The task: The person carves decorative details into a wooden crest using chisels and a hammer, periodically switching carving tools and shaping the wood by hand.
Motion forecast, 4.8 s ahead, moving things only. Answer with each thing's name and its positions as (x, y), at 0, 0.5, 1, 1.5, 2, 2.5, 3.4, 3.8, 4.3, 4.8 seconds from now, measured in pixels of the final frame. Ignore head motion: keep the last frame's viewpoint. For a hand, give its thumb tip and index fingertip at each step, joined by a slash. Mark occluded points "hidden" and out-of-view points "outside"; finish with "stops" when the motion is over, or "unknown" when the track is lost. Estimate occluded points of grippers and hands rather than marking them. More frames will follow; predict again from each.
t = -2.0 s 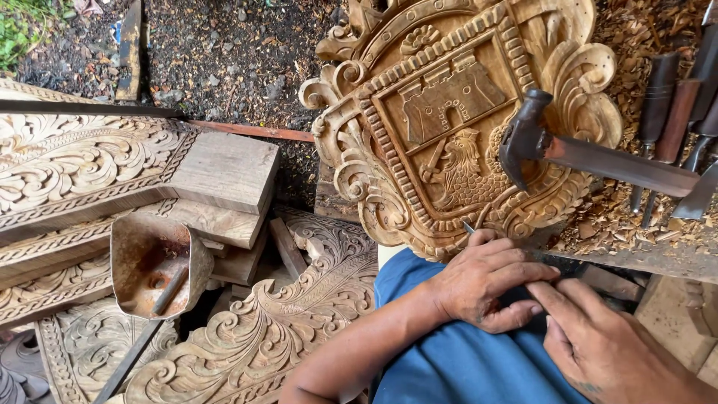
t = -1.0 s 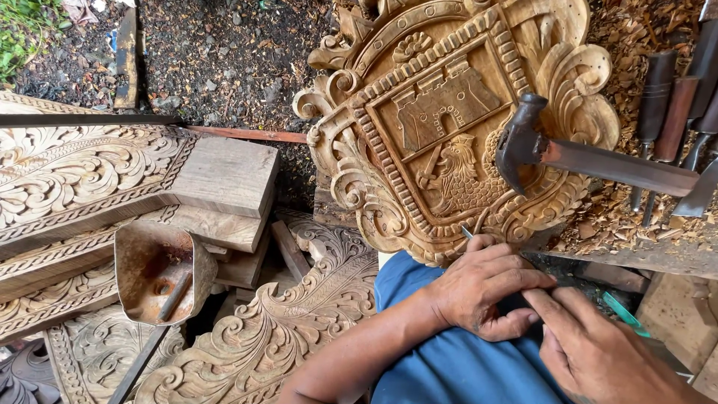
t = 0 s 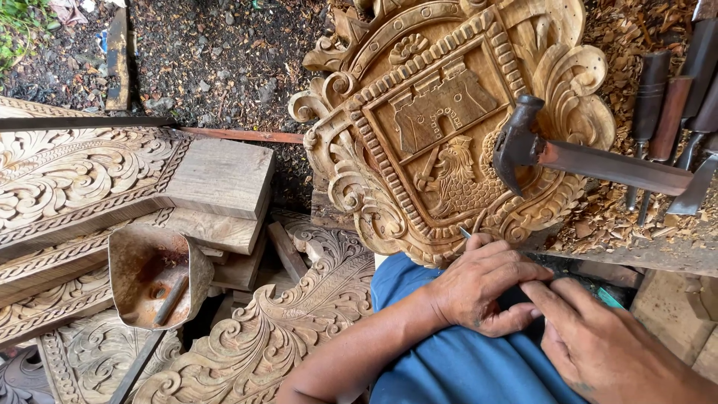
chisel with olive-brown wooden handle: (523, 285) (531, 281) (420, 229) (380, 257) (376, 236) hidden hidden (408, 275) (392, 240) (340, 246)
left hand: (533, 312)/(545, 274) (554, 308)/(545, 267) (424, 244)/(433, 225) (424, 239)/(410, 235) (425, 228)/(407, 222) (421, 229)/(419, 217) (430, 231)/(425, 213) (424, 279)/(430, 285) (428, 237)/(420, 234) (428, 231)/(412, 219)
right hand: (549, 336)/(533, 283) (570, 307)/(532, 272) (504, 258)/(469, 230) (493, 232)/(471, 236) (480, 207)/(439, 196) (229, 313)/(261, 288) (291, 265)/(288, 259) (451, 222)/(393, 209) (556, 221)/(543, 202) (376, 272)/(359, 257)

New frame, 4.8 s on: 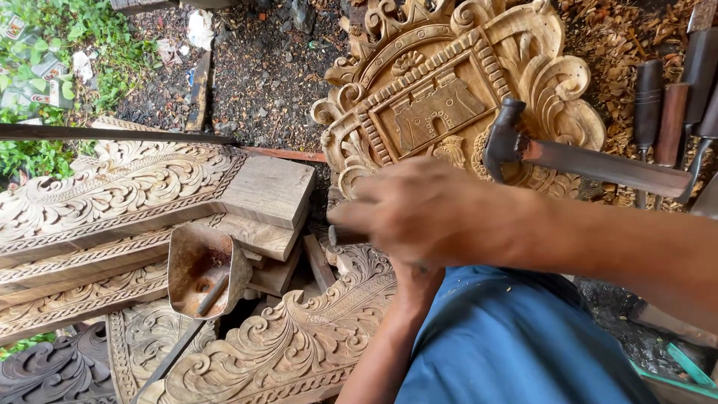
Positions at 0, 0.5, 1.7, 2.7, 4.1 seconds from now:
chisel with olive-brown wooden handle: (353, 235) hidden (420, 278) (555, 278) (562, 261)
left hand: (437, 226)/(422, 214) (452, 243)/(445, 229) (450, 251)/(452, 236) (547, 284)/(562, 249) (561, 278)/(564, 234)
right hand: (363, 226)/(350, 213) (290, 289)/(298, 288) (471, 231)/(446, 219) (560, 295)/(556, 263) (575, 283)/(565, 254)

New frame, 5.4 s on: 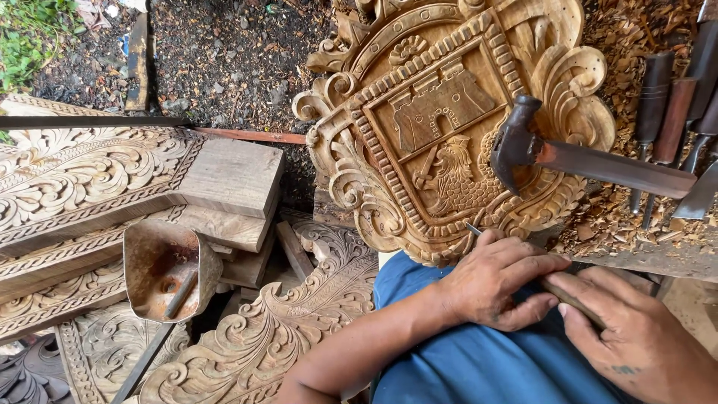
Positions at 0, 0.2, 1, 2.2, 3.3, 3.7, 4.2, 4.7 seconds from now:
chisel with olive-brown wooden handle: (550, 286) (548, 289) (490, 249) hidden (555, 303) (403, 241) (391, 238) hidden
left hand: (550, 307)/(559, 263) (549, 309)/(559, 264) (484, 274)/(496, 243) (432, 233)/(433, 221) (507, 299)/(536, 277) (435, 234)/(429, 225) (431, 228)/(413, 224) (430, 222)/(409, 193)
right hand: (565, 314)/(554, 275) (564, 319)/(550, 278) (494, 270)/(448, 225) (306, 317)/(319, 297) (602, 254)/(557, 256) (561, 251)/(549, 226) (461, 223)/(441, 201) (337, 267)/(330, 254)

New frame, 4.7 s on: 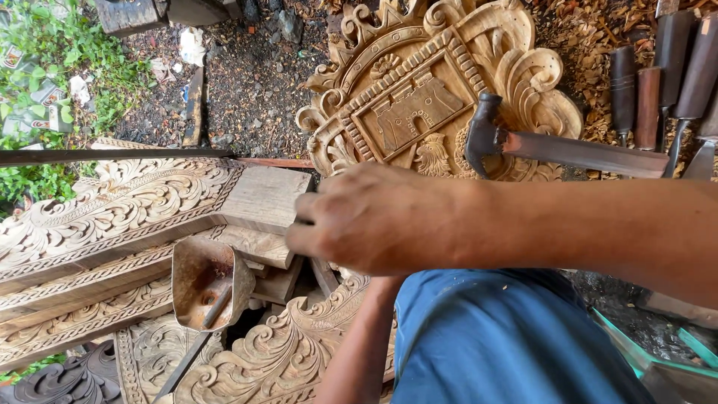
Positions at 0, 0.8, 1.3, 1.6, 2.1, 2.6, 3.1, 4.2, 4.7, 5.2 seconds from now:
chisel with olive-brown wooden handle: hidden hidden hidden (357, 240) (518, 159) (515, 161) (509, 164) (505, 158) (523, 151) (445, 144)
left hand: (428, 221)/(408, 194) (421, 229)/(405, 199) (414, 230)/(410, 192) (417, 230)/(417, 187) (392, 224)/(350, 172) (393, 241)/(354, 180) (396, 240)/(357, 181) stops
right hand: (323, 239)/(319, 230) (300, 283)/(321, 281) (319, 276)/(319, 277) (354, 274)/(320, 234) (545, 145)/(514, 134) (536, 152)/(514, 142) (518, 165)/(495, 152) (505, 164)/(500, 139) (549, 127)/(532, 115) (435, 135)/(436, 113)

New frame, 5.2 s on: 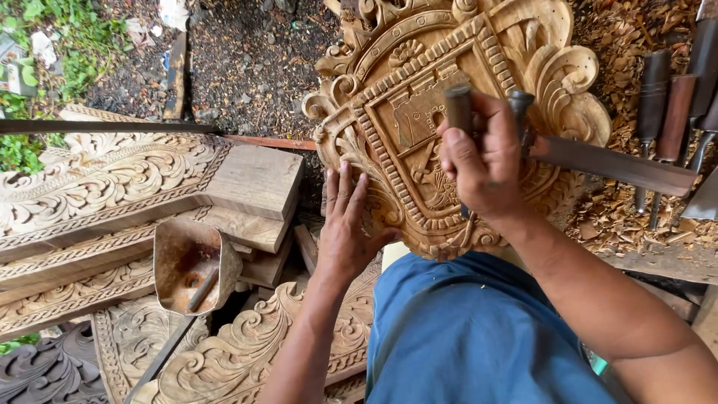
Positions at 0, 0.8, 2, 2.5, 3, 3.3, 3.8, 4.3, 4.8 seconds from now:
chisel with olive-brown wooden handle: (461, 140) (444, 113) (545, 109) (652, 224) (472, 170) (311, 156) (523, 245) outside outside
chisel with reddish-brown handle: (673, 132) (673, 132) (673, 132) (673, 132) (673, 132) (673, 132) (673, 132) (673, 132) (651, 130)
left hand: (403, 237)/(361, 173) (402, 236)/(363, 172) (401, 239)/(363, 174) (397, 207)/(381, 166) (467, 189)/(476, 156) (328, 174)/(338, 164) (481, 249)/(481, 223) (577, 266)/(582, 241) (556, 266)/(558, 243)
right hand: (451, 130)/(453, 106) (442, 145)/(450, 93) (538, 171)/(540, 104) (588, 209)/(588, 159) (533, 198)/(548, 133) (581, 234)/(590, 204) (571, 264)/(579, 223) outside (623, 194)/(623, 194)

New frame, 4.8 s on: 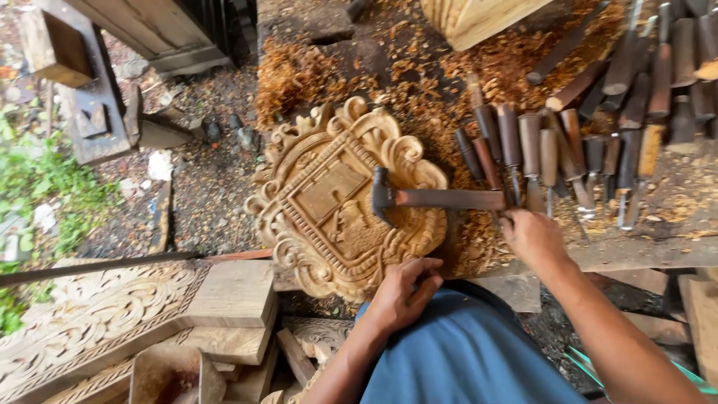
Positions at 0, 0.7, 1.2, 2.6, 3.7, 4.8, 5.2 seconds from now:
chisel with reddish-brown handle: (491, 174) (341, 252) (339, 235) hidden (366, 208) (371, 236) hidden
claw hammer: (420, 198) (420, 198) (437, 193) (399, 270) (435, 240) (400, 261) (396, 280)
left hand: (437, 281)/(438, 264) (378, 265)/(383, 258) (373, 246)/(372, 241) (393, 269)/(402, 253) (387, 243)/(388, 227) (390, 247)/(397, 251) (383, 271)/(391, 274)
right hand: (504, 223)/(508, 223) (415, 264)/(419, 250) (420, 201)/(424, 178) (396, 287)/(347, 292) (457, 272)/(393, 235) (398, 275)/(326, 268) (411, 301)/(339, 308)

